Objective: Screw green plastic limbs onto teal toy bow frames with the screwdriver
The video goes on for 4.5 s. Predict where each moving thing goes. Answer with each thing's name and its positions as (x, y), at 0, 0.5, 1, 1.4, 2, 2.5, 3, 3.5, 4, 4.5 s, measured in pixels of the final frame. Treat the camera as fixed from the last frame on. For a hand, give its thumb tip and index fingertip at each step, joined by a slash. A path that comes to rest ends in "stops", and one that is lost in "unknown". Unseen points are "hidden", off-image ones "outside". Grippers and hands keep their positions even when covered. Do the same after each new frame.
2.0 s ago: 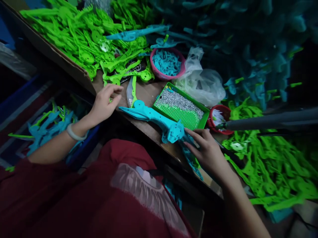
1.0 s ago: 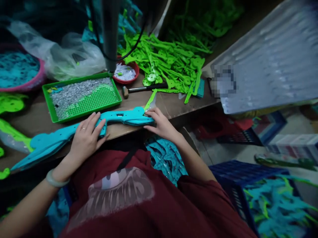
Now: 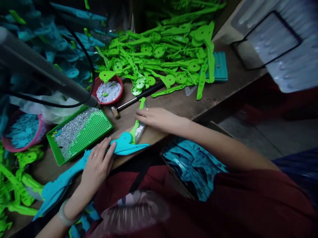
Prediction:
teal toy bow frame: (92, 157) (90, 158) (95, 152) (102, 146) (101, 144) (97, 146) (94, 148) (97, 145) (94, 149) (93, 153)
green limb with clear blade: (139, 122) (141, 120) (141, 120) (143, 118) (143, 115) (142, 114) (141, 114) (142, 114) (140, 109) (142, 114)
left hand: (112, 155)/(116, 142) (112, 156)/(116, 142) (118, 154)/(113, 135) (115, 156)/(113, 139) (115, 156)/(113, 138) (111, 157)/(107, 142) (111, 157)/(107, 140) (115, 156)/(114, 137) (114, 154)/(116, 136) (112, 158)/(117, 141)
right hand: (145, 119)/(139, 118) (136, 93)/(136, 94) (148, 122)/(146, 119) (137, 141)/(133, 140) (133, 144)/(130, 144) (129, 142)/(130, 144) (131, 147)/(129, 149) (139, 138)/(134, 135) (140, 128)/(132, 124) (138, 133)/(133, 137)

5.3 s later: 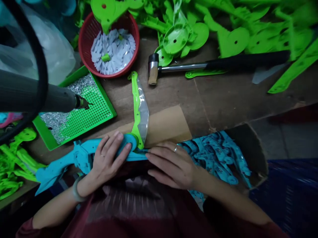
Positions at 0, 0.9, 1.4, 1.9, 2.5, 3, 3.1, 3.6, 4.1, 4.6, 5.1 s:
teal toy bow frame: (85, 155) (90, 146) (87, 148) (88, 147) (88, 146) (85, 152) (84, 153) (73, 167) (85, 157) (88, 154) (90, 151)
gray electric screwdriver: (30, 94) (30, 94) (30, 94) (30, 94) (30, 94) (30, 94) (30, 94) (30, 94) hidden hidden (28, 32)
left hand: (122, 153)/(132, 146) (123, 152)/(129, 148) (123, 153)/(131, 146) (130, 157)/(128, 145) (128, 160)/(126, 146) (124, 152)/(129, 146) (126, 153)/(132, 145) (91, 175)/(74, 162) (93, 166)/(88, 159) (90, 167)/(93, 155) (90, 167)/(95, 155)
right hand: (151, 166)/(147, 158) (145, 157)/(145, 154) unknown

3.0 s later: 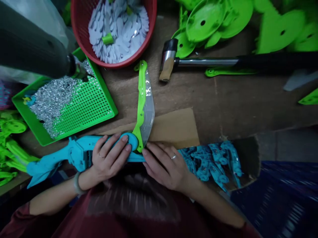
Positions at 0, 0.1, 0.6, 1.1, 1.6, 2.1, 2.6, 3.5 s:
teal toy bow frame: (80, 153) (79, 154) (68, 168) (81, 155) (85, 152) (87, 150) (91, 147) (90, 148)
left hand: (124, 154)/(131, 148) (127, 154)/(133, 147) (88, 176)/(69, 164) (91, 164)/(85, 158) (87, 166)/(90, 155) (87, 166)/(93, 154) (92, 164)/(96, 157) (89, 169)/(96, 159)
right hand: (148, 163)/(144, 153) (146, 162)/(142, 154) (152, 167)/(142, 165) unknown

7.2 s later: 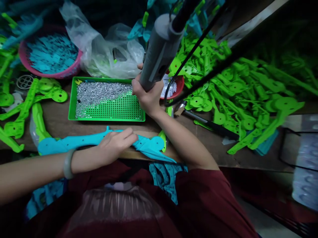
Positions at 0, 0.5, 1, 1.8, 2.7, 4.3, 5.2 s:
teal toy bow frame: (108, 139) (107, 141) (108, 139) (105, 141) (104, 140) (98, 152) (99, 151)
green limb with clear blade: (166, 129) (166, 129) (166, 129) (166, 129) (166, 129) (159, 141) (161, 134)
gray electric screwdriver: hidden (163, 60) (159, 63) (156, 74) (128, 150) (160, 68) (184, 187)
left hand: (134, 138)/(134, 139) (127, 146)/(131, 140) (124, 146)/(129, 139) (127, 146)/(128, 137) (126, 139)/(126, 132) (148, 170)/(149, 174) (154, 171)/(152, 173)

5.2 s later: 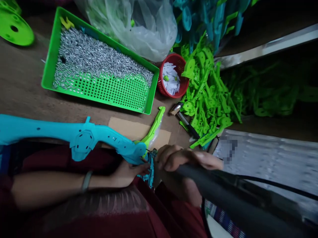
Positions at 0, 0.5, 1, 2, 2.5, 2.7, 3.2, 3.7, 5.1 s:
teal toy bow frame: (83, 139) (84, 140) (83, 135) (83, 136) (81, 135) (84, 136) (88, 139) (89, 139) (90, 136)
green limb with clear blade: (156, 128) (155, 128) (154, 122) (154, 123) (155, 127) (153, 129) (149, 133) (149, 134) (145, 117)
gray electric screwdriver: (238, 197) (207, 206) (216, 203) (241, 195) (233, 149) (229, 130) (222, 93) (216, 94) hidden
right hand: (176, 172)/(172, 156) (147, 182)/(153, 169) unknown

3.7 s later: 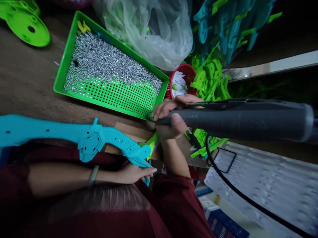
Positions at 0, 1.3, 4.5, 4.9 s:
teal toy bow frame: (91, 141) (95, 140) (98, 151) (83, 147)
green limb with clear blade: (154, 142) (158, 128) (151, 126) (137, 126)
left hand: (155, 168)/(151, 177) (133, 177)/(141, 171) outside outside
right hand: (175, 114)/(172, 106) (174, 150)/(176, 126) (35, 75)/(61, 44) unknown

